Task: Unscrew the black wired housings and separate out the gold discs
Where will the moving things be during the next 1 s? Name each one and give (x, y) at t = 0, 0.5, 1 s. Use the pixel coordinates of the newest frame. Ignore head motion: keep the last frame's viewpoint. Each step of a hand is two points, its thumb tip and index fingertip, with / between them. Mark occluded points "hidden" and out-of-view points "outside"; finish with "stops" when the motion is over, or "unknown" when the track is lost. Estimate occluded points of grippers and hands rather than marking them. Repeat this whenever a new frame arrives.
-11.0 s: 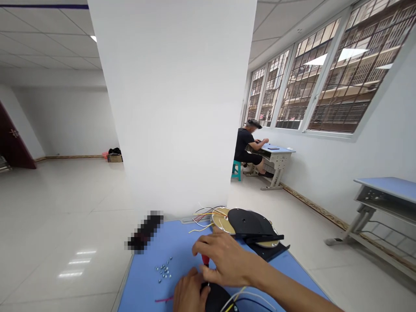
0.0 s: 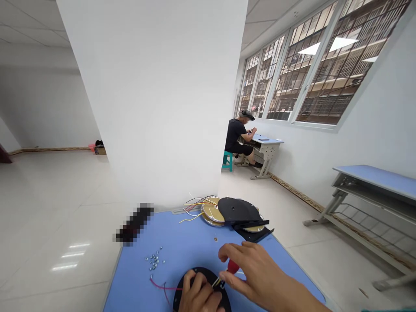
left hand: (224, 300)/(219, 299) (217, 293)/(221, 287) (219, 286)/(221, 288)
right hand: (229, 269)/(221, 264) (233, 270)/(216, 267) (229, 277)/(218, 270)

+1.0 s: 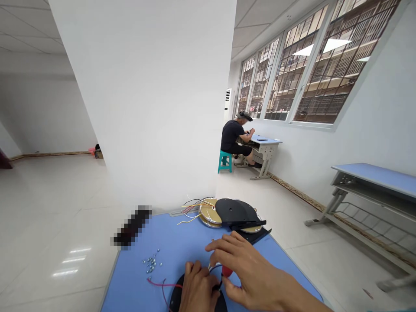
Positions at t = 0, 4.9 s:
right hand: (224, 278)/(213, 271) outside

